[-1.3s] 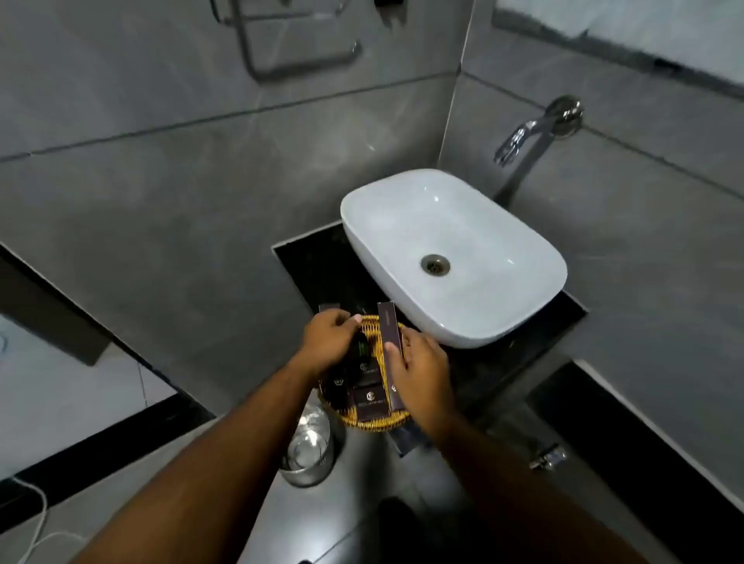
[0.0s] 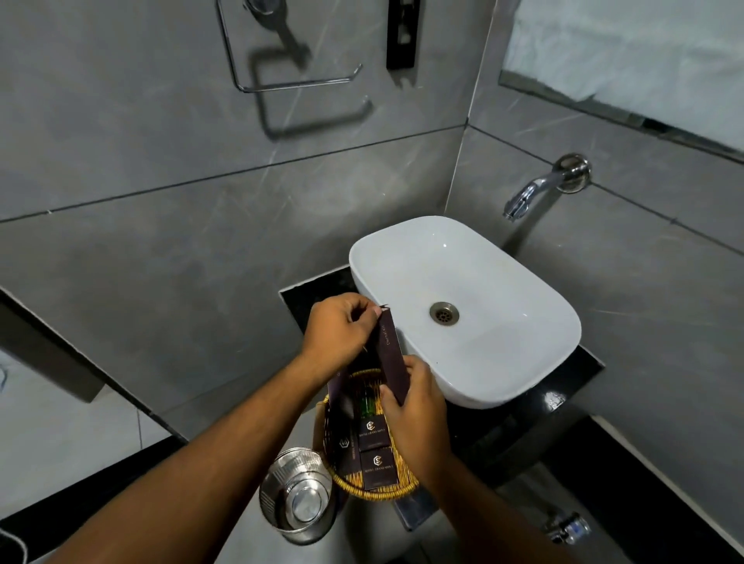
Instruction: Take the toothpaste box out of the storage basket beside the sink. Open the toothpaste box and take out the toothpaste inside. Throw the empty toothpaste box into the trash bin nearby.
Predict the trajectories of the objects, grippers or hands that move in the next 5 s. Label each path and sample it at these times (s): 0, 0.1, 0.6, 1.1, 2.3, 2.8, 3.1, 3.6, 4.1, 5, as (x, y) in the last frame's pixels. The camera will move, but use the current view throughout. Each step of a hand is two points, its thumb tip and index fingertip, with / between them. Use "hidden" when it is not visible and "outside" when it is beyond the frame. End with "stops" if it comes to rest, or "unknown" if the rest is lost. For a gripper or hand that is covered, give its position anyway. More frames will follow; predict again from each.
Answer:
long dark brown toothpaste box: (393, 357) (392, 358) (379, 358) (394, 337) (368, 356) (359, 351) (350, 340) (312, 361) (259, 410) (286, 471)
small red and blue toothpaste tube: hidden hidden hidden hidden (412, 393) (400, 396) (400, 388) (433, 383) (425, 397) (400, 403)
white toothbrush: hidden hidden hidden hidden hidden hidden hidden (402, 372) (391, 390) (374, 396)
left hand: (376, 307)/(379, 315) (371, 303)/(373, 318) (397, 320)/(395, 322) (415, 343)/(407, 344) (377, 375)/(377, 359) (365, 367)/(359, 353) (359, 353)/(350, 338) (334, 367)/(334, 355) (260, 396)/(254, 386) (267, 429)/(255, 423)
right hand: (381, 387)/(399, 360) (380, 388)/(398, 361) (364, 393)/(390, 349) (412, 318)/(405, 322) (411, 367)/(384, 378) (395, 377)/(377, 387) (398, 368)/(381, 378) (430, 378)/(430, 378) (427, 391)/(423, 393) (407, 398)/(404, 396)

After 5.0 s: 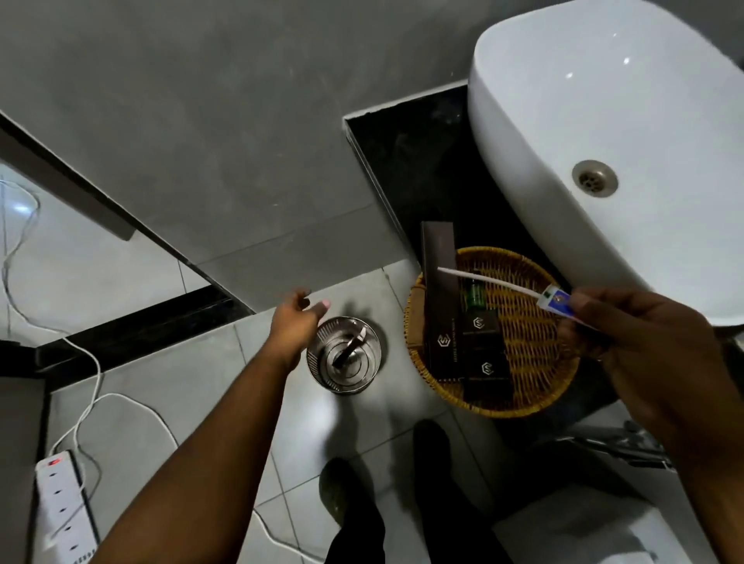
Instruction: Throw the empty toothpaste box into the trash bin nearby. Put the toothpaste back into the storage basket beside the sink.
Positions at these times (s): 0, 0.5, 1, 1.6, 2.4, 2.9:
small red and blue toothpaste tube: (563, 306) (632, 317) (611, 295) (584, 329) (544, 343) (528, 352)
white toothbrush: (514, 287) (530, 301) (546, 316) (522, 309) (535, 300) (521, 309)
left hand: (327, 301)/(310, 291) (598, 314)/(609, 309) (547, 315)/(557, 299) (506, 294)/(518, 294) (528, 322)/(540, 332) (506, 332)/(526, 331)
right hand: (580, 300)/(572, 296) (633, 313)/(654, 302) (623, 285)/(642, 265) (601, 319)/(605, 325) (560, 320)/(553, 316) (537, 327)/(536, 321)

